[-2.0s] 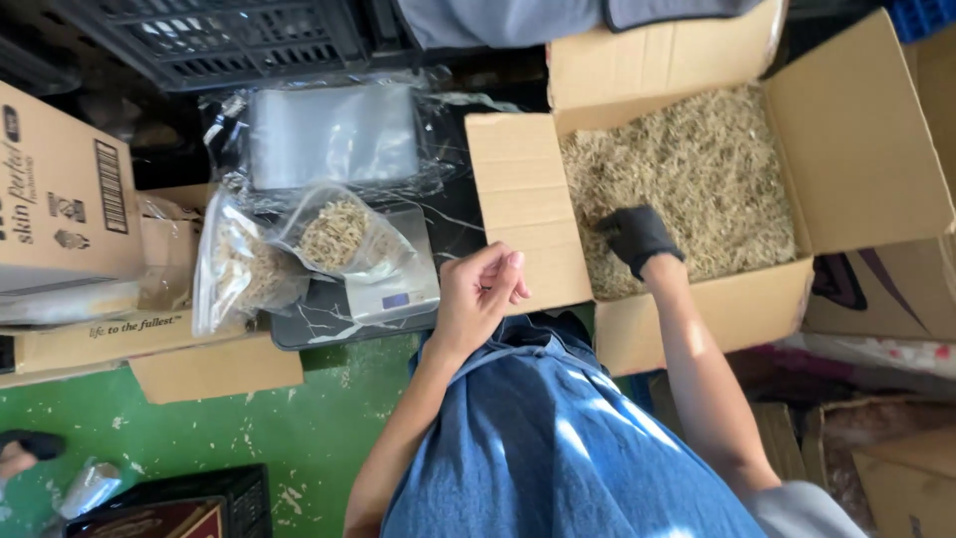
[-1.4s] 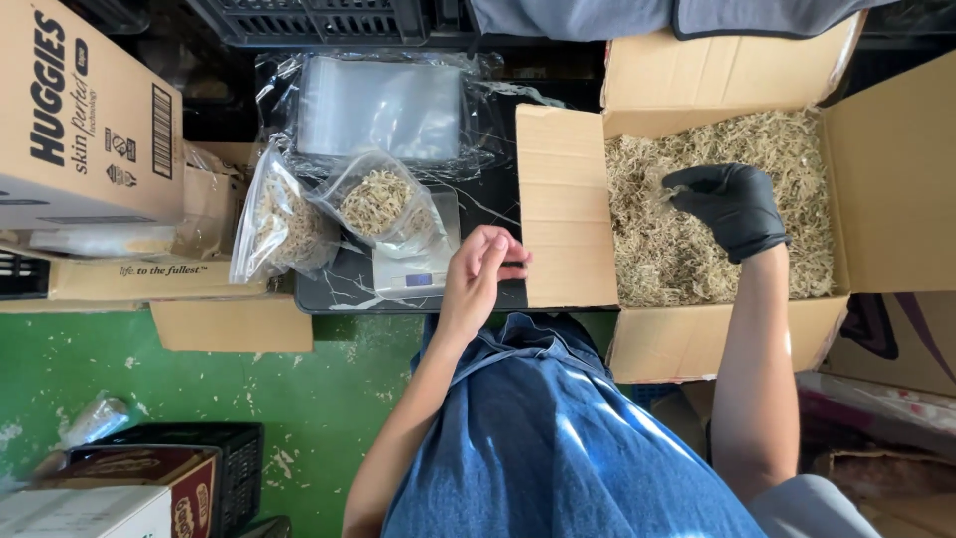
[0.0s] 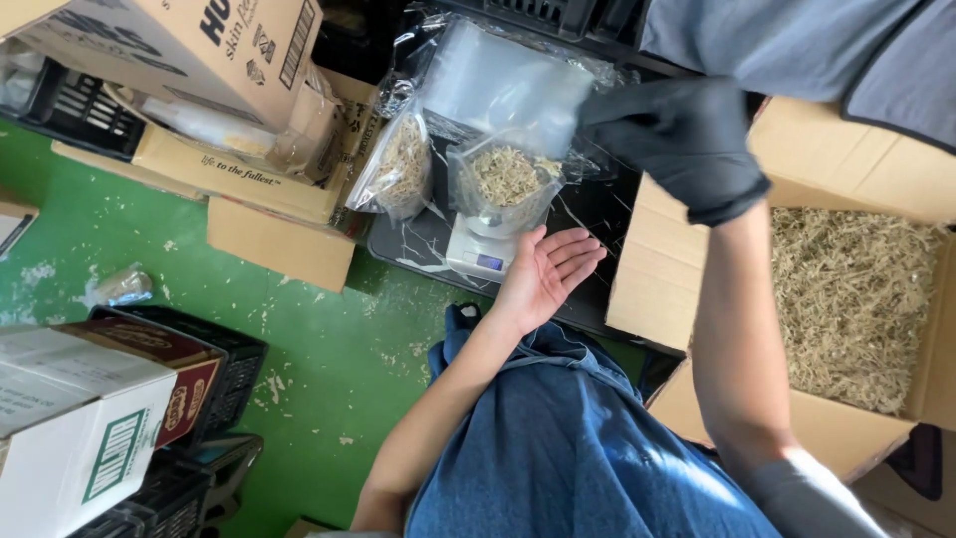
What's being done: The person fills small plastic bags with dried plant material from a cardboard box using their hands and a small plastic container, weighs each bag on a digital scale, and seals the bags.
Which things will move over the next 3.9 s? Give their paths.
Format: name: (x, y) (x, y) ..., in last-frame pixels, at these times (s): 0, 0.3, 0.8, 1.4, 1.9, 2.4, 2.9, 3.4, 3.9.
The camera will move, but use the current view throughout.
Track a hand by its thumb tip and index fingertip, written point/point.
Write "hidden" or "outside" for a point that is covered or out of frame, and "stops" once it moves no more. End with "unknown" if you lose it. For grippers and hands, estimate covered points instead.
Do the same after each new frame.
clear zip bag of dried plant material: (503, 182) (503, 182) (503, 182) (503, 182) (503, 182) (502, 184) (526, 196) (527, 202) (516, 193)
left hand: (548, 225)/(588, 234) (608, 246)/(646, 266) (615, 249)/(652, 268) (576, 251)/(612, 264) (519, 263)/(553, 271) (463, 168)/(461, 141) (455, 141)/(474, 151) (458, 147)/(476, 152) (463, 168)/(482, 168)
right hand: (598, 123)/(592, 113) (705, 256)/(718, 228) (717, 279)/(722, 256) (579, 171)/(576, 161) (579, 166)/(567, 158) (526, 189)/(514, 157) (574, 158)/(563, 170) (613, 155)/(587, 167) (554, 176)/(546, 156)

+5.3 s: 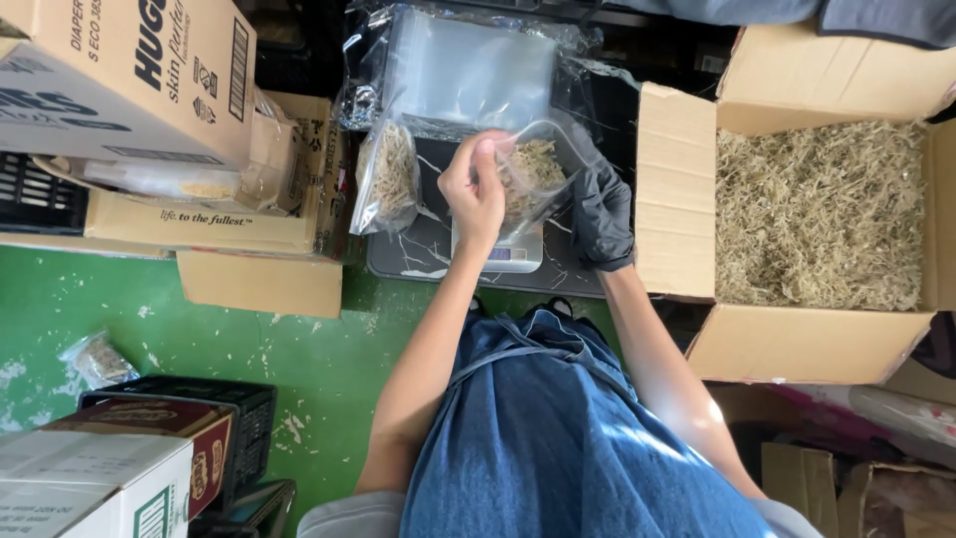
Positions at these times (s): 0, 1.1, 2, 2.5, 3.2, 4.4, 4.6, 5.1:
clear zip bag of dried plant material: (530, 176) (543, 216) (487, 320) (447, 311) (407, 246) stops
clear plastic zip bag: hidden hidden hidden hidden (470, 72) (715, 244) (828, 260) (819, 215)
left hand: (483, 137)/(507, 135) (550, 191)/(547, 192) (471, 305)/(479, 318) (379, 387)/(397, 391) (363, 270)/(357, 262) (652, 258)/(659, 245) (753, 300)/(754, 291) (827, 305)/(816, 304)
right hand: (562, 153)/(545, 149) (586, 153)/(573, 175) (500, 252)/(492, 263) (477, 251)/(463, 256) (472, 131)/(476, 92) (776, 174)/(737, 165) (868, 212)/(826, 177) (825, 275)/(825, 272)

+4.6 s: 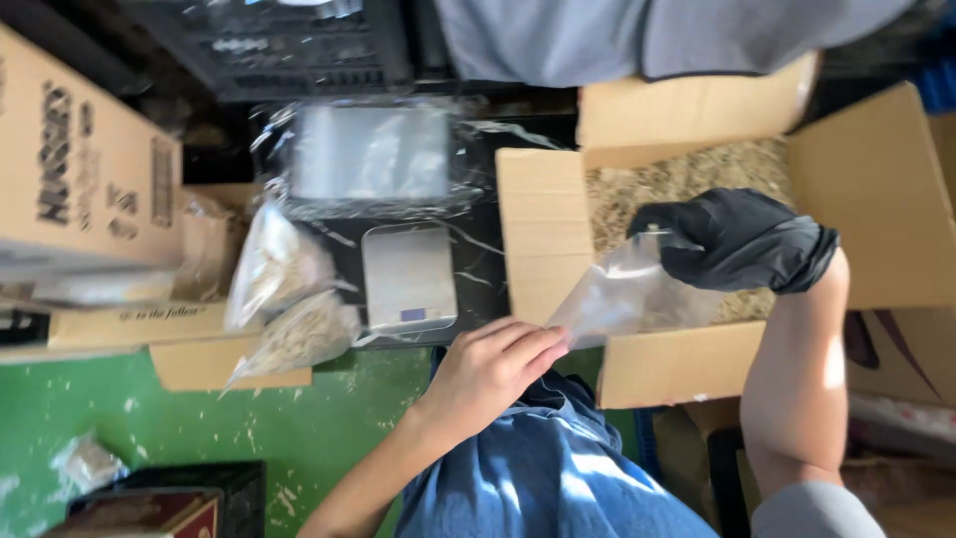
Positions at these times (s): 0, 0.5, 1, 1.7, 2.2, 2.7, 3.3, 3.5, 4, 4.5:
clear plastic zip bag: (630, 293) (632, 247) (665, 245) (707, 226) (750, 268) (774, 282) (726, 303) (735, 306) (641, 249) (591, 303)
left hand: (559, 348)/(558, 339) (664, 326)/(652, 328) (680, 304)/(678, 321) (709, 294)/(703, 295) (760, 366)/(743, 353) (686, 221)/(700, 197) (662, 243)/(667, 239) (662, 257)/(664, 263) (540, 210)/(538, 220) (687, 400)/(762, 288)
right hand: (667, 239)/(632, 212) (649, 301)/(648, 298) (692, 292)/(692, 289) (739, 269)/(713, 229) (760, 216)/(717, 190) (786, 226)/(711, 200) (730, 295)/(690, 267) (727, 307)/(692, 279) (707, 337)/(683, 307) (698, 364)/(686, 343)

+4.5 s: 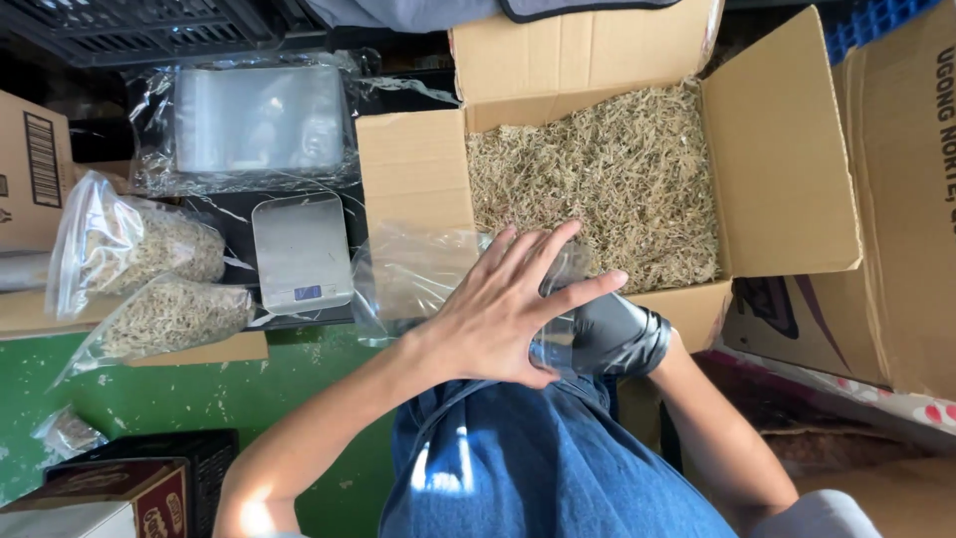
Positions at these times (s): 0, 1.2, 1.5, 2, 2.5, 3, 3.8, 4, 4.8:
clear plastic zip bag: (448, 287) (349, 236) (350, 249) (489, 144) (553, 135) (569, 166) stops
left hand: (553, 392)/(612, 278) (344, 323)/(192, 138) (326, 318)/(208, 154) (498, 188)/(417, 47) (574, 204)/(551, 111) (621, 222)/(606, 120) (629, 213)/(624, 122) (623, 213)/(617, 122) (620, 213)/(608, 119)
right hand: (564, 355)/(551, 332) (590, 139)/(636, 106) (604, 138)/(627, 116) (578, 209)/(584, 151) (639, 157)/(634, 113) (651, 176)/(599, 58) (645, 148)/(598, 50) (652, 146)/(625, 50) (658, 156)/(626, 116)

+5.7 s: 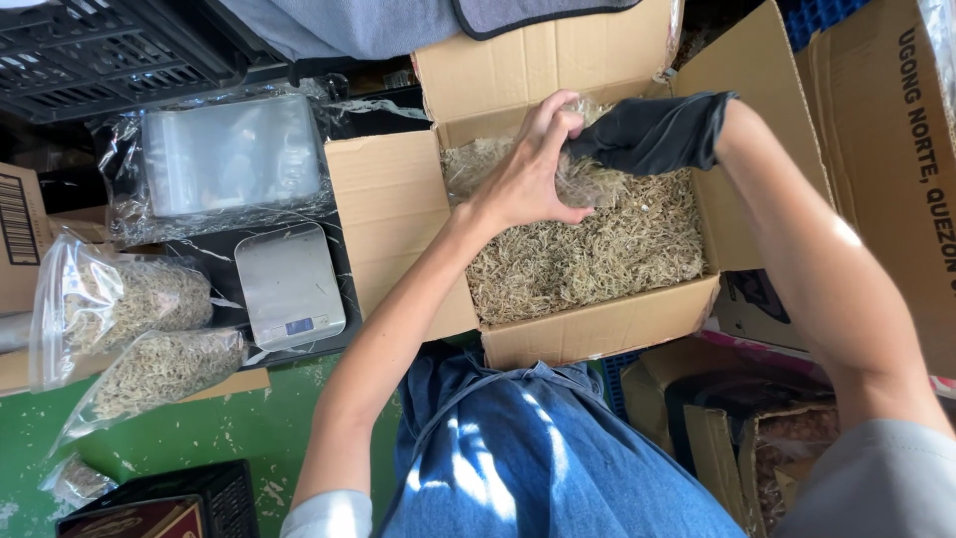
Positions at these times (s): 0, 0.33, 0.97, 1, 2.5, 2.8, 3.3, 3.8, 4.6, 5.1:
clear plastic zip bag: (547, 167) (543, 163) (531, 169) (528, 168) (521, 164) (528, 156) (532, 152) (553, 161) (537, 161) (530, 150)
left hand: (593, 217)/(580, 128) (594, 213)/(575, 130) (571, 212)/(529, 146) (569, 212)/(528, 143) (512, 145)/(505, 158) (544, 222)/(522, 135) (552, 210)/(516, 130) (577, 210)/(548, 127) (563, 211)/(535, 114) (548, 206)/(508, 132)
right hand: (605, 153)/(624, 159) (597, 154)/(603, 160) (534, 134)/(562, 146) (539, 137)/(565, 148) (618, 149)/(582, 125) (587, 256)/(594, 169) (608, 206)/(597, 179) (612, 166)/(597, 119) (548, 125)/(531, 76) (580, 192)/(622, 118)

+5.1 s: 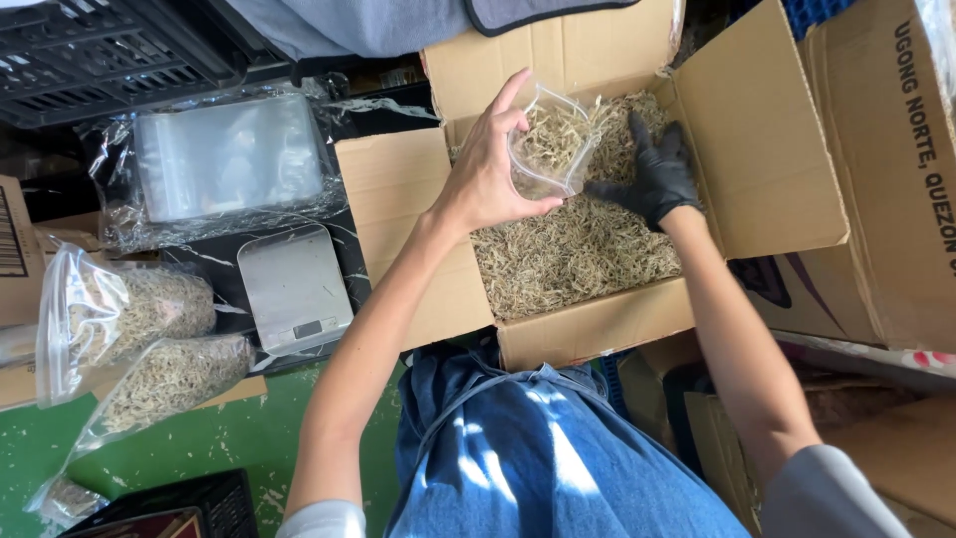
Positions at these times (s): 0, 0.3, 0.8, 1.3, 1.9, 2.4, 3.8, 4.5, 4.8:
clear plastic zip bag: (548, 146) (543, 146) (541, 149) (546, 145) (568, 158) (568, 161) (546, 176) (528, 173) (528, 171)
left hand: (564, 201)/(528, 128) (559, 208)/(524, 123) (558, 210)/(522, 124) (558, 214)/(525, 118) (596, 211)/(575, 129) (596, 214)/(583, 110) (543, 169)/(547, 164) (532, 156)/(528, 164) (533, 158)/(526, 164)
right hand: (590, 186)/(629, 114) (564, 206)/(606, 129) (563, 208)/(595, 144) (620, 163)/(636, 130) (610, 170)/(623, 53) (597, 142)/(578, 99) (584, 169)/(572, 126) (553, 176)/(561, 177) (558, 169)/(551, 172)

